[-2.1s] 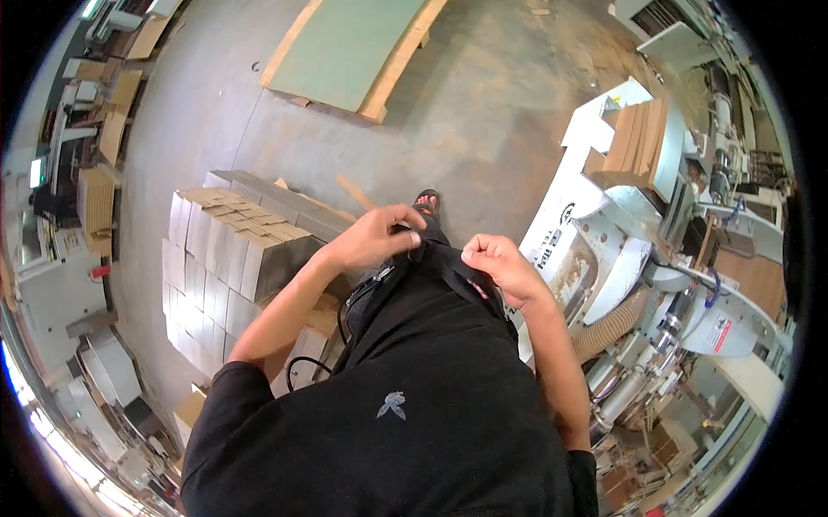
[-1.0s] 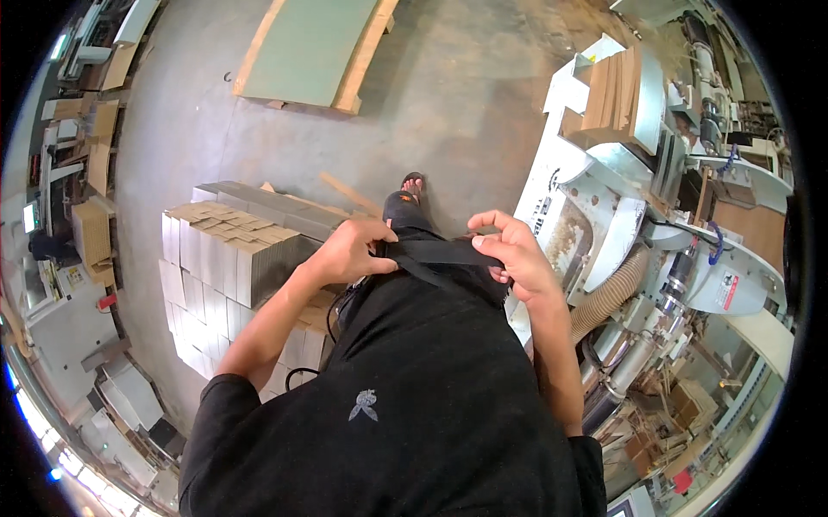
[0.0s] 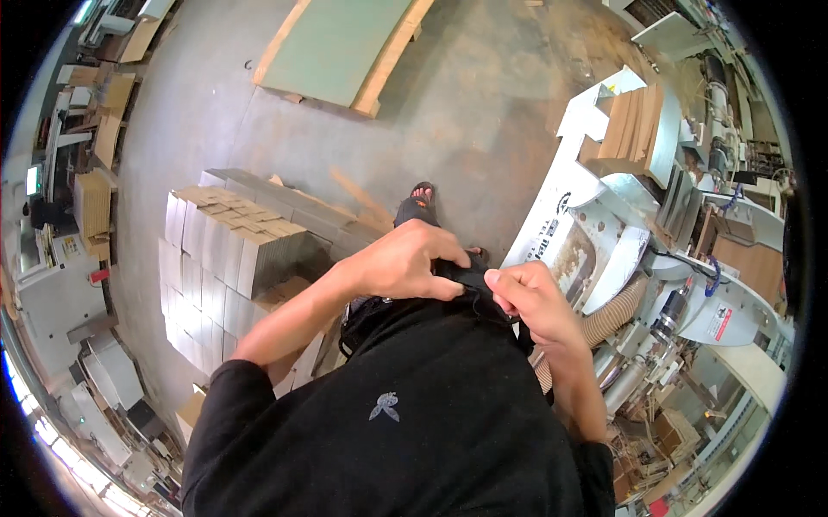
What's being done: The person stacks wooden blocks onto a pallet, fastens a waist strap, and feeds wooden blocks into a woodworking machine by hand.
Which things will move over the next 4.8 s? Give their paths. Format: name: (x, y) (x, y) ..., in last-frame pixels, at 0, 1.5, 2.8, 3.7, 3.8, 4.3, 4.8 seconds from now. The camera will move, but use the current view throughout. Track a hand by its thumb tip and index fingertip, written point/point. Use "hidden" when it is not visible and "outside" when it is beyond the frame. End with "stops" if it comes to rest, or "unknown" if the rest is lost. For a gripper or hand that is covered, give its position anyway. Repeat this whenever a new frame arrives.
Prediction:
grey laminated board: hidden hidden (692, 179) (686, 163) (686, 164) (666, 156) (666, 156)
grey laminated board: hidden hidden hidden (687, 209) (687, 209) (662, 179) (647, 169)
left hand: (452, 289)/(458, 264) (356, 233)/(360, 221) (388, 118)/(384, 127) (455, 94)/(451, 100) (445, 105)/(442, 111) stops
right hand: (491, 272)/(510, 310) (595, 286)/(594, 280) (647, 193)/(672, 203) (649, 185)/(654, 188) (651, 185)/(656, 189) (664, 186)/(676, 194) (649, 177)/(663, 181)

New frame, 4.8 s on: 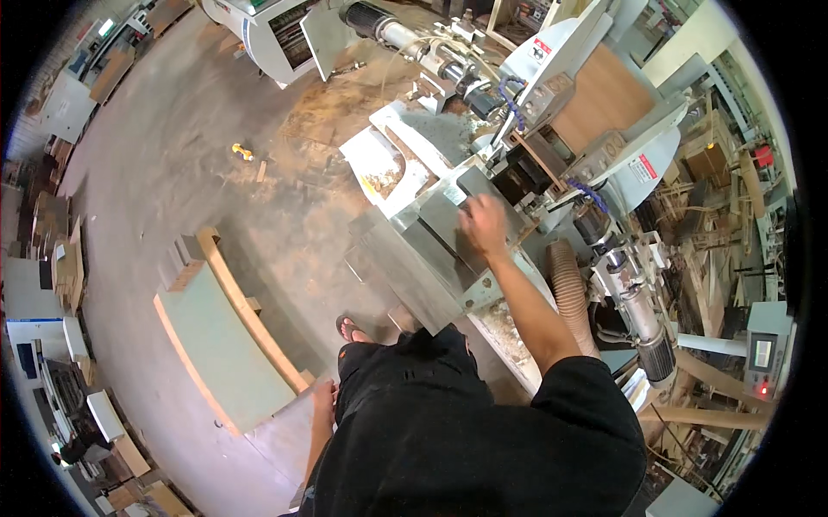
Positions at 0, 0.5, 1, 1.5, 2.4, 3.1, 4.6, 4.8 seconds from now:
grey laminated board: (486, 191) (459, 201) (466, 220) (458, 214) (457, 236) (438, 235) (430, 252) (431, 253)
left hand: (330, 379)/(334, 381) (326, 385)/(331, 386) (320, 376)/(324, 379) (326, 378)/(330, 381) (323, 378)/(326, 380) (332, 279)/(362, 281) (317, 361)/(324, 365) (313, 329)/(321, 333)
right hand: (458, 221)/(468, 202) (474, 224)/(478, 199) (448, 258)/(449, 245) (461, 247)/(470, 212) (454, 245)/(452, 233) (429, 233)/(428, 230) (441, 253)/(440, 242) (463, 247)/(466, 239)

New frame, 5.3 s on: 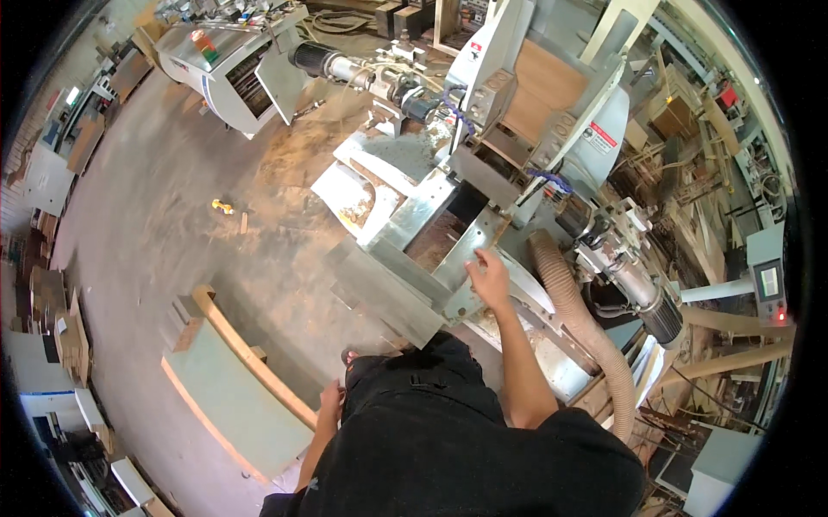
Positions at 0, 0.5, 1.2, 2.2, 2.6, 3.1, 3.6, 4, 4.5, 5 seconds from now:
grey laminated board: (485, 177) (466, 177) (444, 232) (406, 269) stops
grey laminated board: hidden hidden hidden hidden hidden hidden (470, 179) (439, 228) (389, 290) (396, 277)
left hand: (337, 378)/(342, 383) (329, 395)/(336, 398) (312, 381)/(317, 385) (298, 333)/(308, 335) (339, 236)/(345, 230) (358, 263)/(357, 248) (324, 309)/(332, 306) (357, 307)/(367, 305) (373, 286)/(384, 286) (354, 263)/(387, 254)
right hand: (469, 264)/(477, 253) (480, 186)/(484, 175) (461, 235)/(461, 226) (444, 260)/(447, 254) (493, 290)/(484, 287) (464, 308)/(483, 303) (482, 191)/(488, 182) (449, 221)/(452, 219) (391, 291)/(397, 276) (410, 279)/(409, 242)

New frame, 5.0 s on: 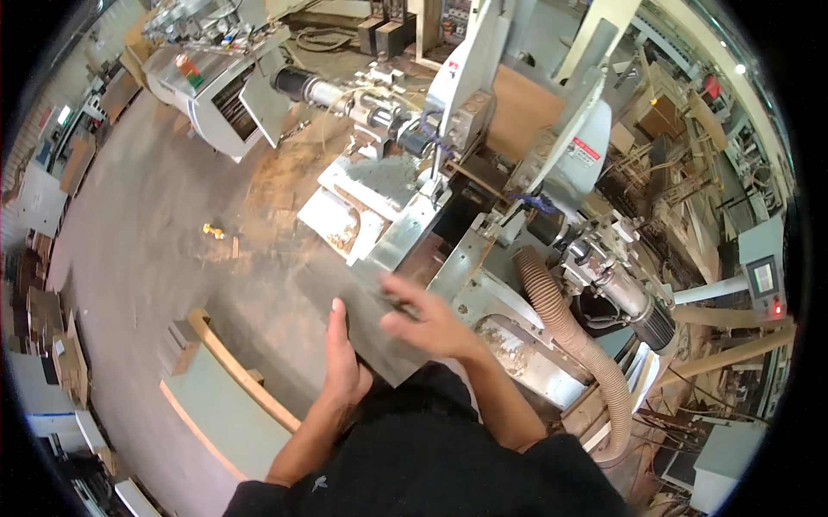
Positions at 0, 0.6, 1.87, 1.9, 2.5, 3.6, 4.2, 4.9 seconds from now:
stack of grey laminated boards: (362, 317) (554, 22) (534, 78) (534, 78) (534, 78) (534, 78) hidden hidden
stack of grey laminated boards: hidden (368, 330) (368, 330) (368, 330) (368, 323) (393, 244) (555, 25) (547, 26)
grey laminated board: hidden hidden (460, 212) (460, 212) (436, 233) (409, 224) hidden hidden
left hand: (334, 304)/(367, 291) outside/(559, 8) (395, 118)/(408, 116) (351, 147)/(369, 140) (349, 331)/(363, 332) (356, 242)/(384, 228) outside/(557, 14) (542, 2)/(540, 20)
right hand: (388, 317)/(387, 279) (496, 390)/(499, 385) (474, 284)/(483, 271) (469, 266)/(479, 251) (445, 226)/(448, 218) (523, 352)/(525, 348) (475, 420)/(477, 418) (479, 410)/(484, 408)

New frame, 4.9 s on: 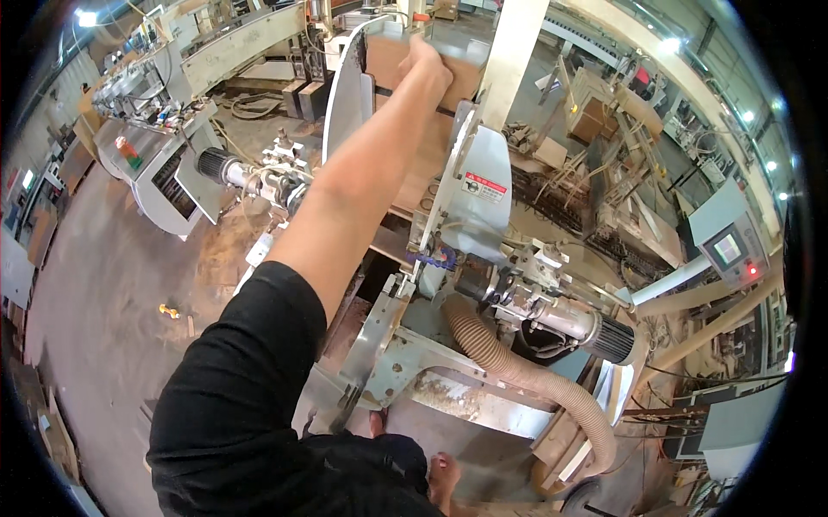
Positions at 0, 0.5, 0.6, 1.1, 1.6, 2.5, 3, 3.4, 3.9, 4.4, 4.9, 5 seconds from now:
stack of grey laminated boards: (424, 62) (432, 84) (417, 92) stops
grey laminated board: hidden (373, 276) (373, 276) (373, 276) (348, 293) (327, 360) (312, 386) (282, 387) (298, 395) (304, 402) stops
stack of grey laminated boards: (323, 390) (323, 390) (323, 390) (323, 390) (323, 390) (318, 373) (306, 394) (283, 394) (301, 396) (308, 397) stops
grey laminated board: hidden hidden hidden hidden hidden hidden hidden hidden (321, 295) (321, 295) (354, 276) (352, 281)
left hand: (413, 37)/(419, 57) (424, 38)/(423, 66) (432, 23)/(436, 48) (260, 220)/(292, 212) (230, 444)/(244, 438) (309, 364)/(309, 366) (292, 391)/(300, 388) (274, 419)/(283, 420) (272, 476)/(281, 479) (255, 450)/(262, 450) (269, 482)/(278, 484) (283, 488)/(291, 490)
right hand: (435, 458)/(441, 454) (432, 455)/(435, 452) (436, 456)/(438, 454) (399, 347)/(408, 335) (361, 299)/(366, 294) (341, 340)/(336, 336) (333, 355)/(334, 338) (303, 409)/(297, 370) (328, 414)/(307, 374) (331, 379)/(339, 343) (370, 277)/(377, 267) (370, 286)/(375, 277)

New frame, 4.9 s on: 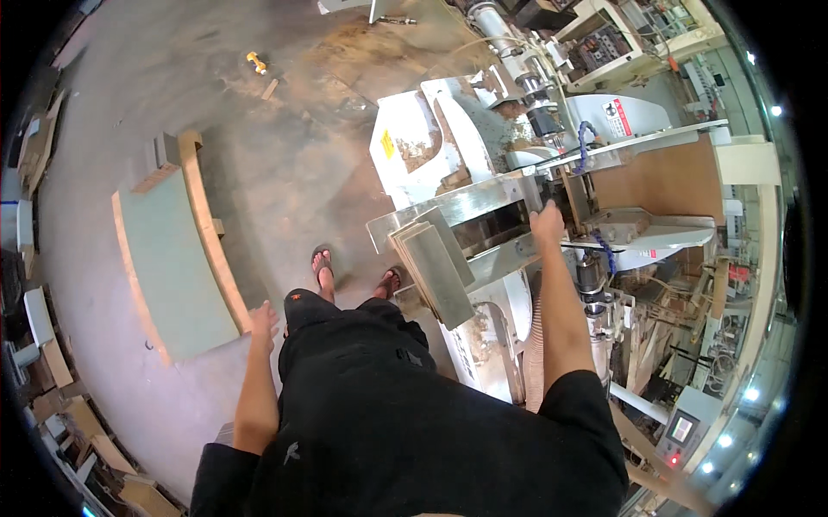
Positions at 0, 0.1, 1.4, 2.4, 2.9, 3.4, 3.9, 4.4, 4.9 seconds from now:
stack of grey laminated boards: (431, 271) (431, 271) (431, 271) (431, 271) (431, 271) (431, 271) (433, 263) (429, 260) (423, 255)
grey laminated board: (534, 200) (530, 202) (456, 261) (440, 249) (440, 249) hidden hidden hidden hidden
grey laminated board: hidden hidden hidden (543, 203) (525, 199) (439, 241) (441, 252) (442, 252) (437, 248)
left hand: (267, 302)/(269, 307) (274, 316)/(275, 319) (279, 285)/(282, 282) (277, 286)/(282, 294) (298, 353)/(294, 354) (279, 285)/(284, 287) (431, 194)/(423, 204) (440, 195)/(429, 210) (313, 180)/(318, 191)
right hand: (538, 211)/(546, 208) (531, 216)/(537, 213) (467, 248)/(463, 239) (532, 230)/(541, 222) (533, 213)/(540, 209) (457, 244)/(453, 237) (497, 304)/(467, 288) (486, 307)/(459, 282) (501, 331)/(475, 308)

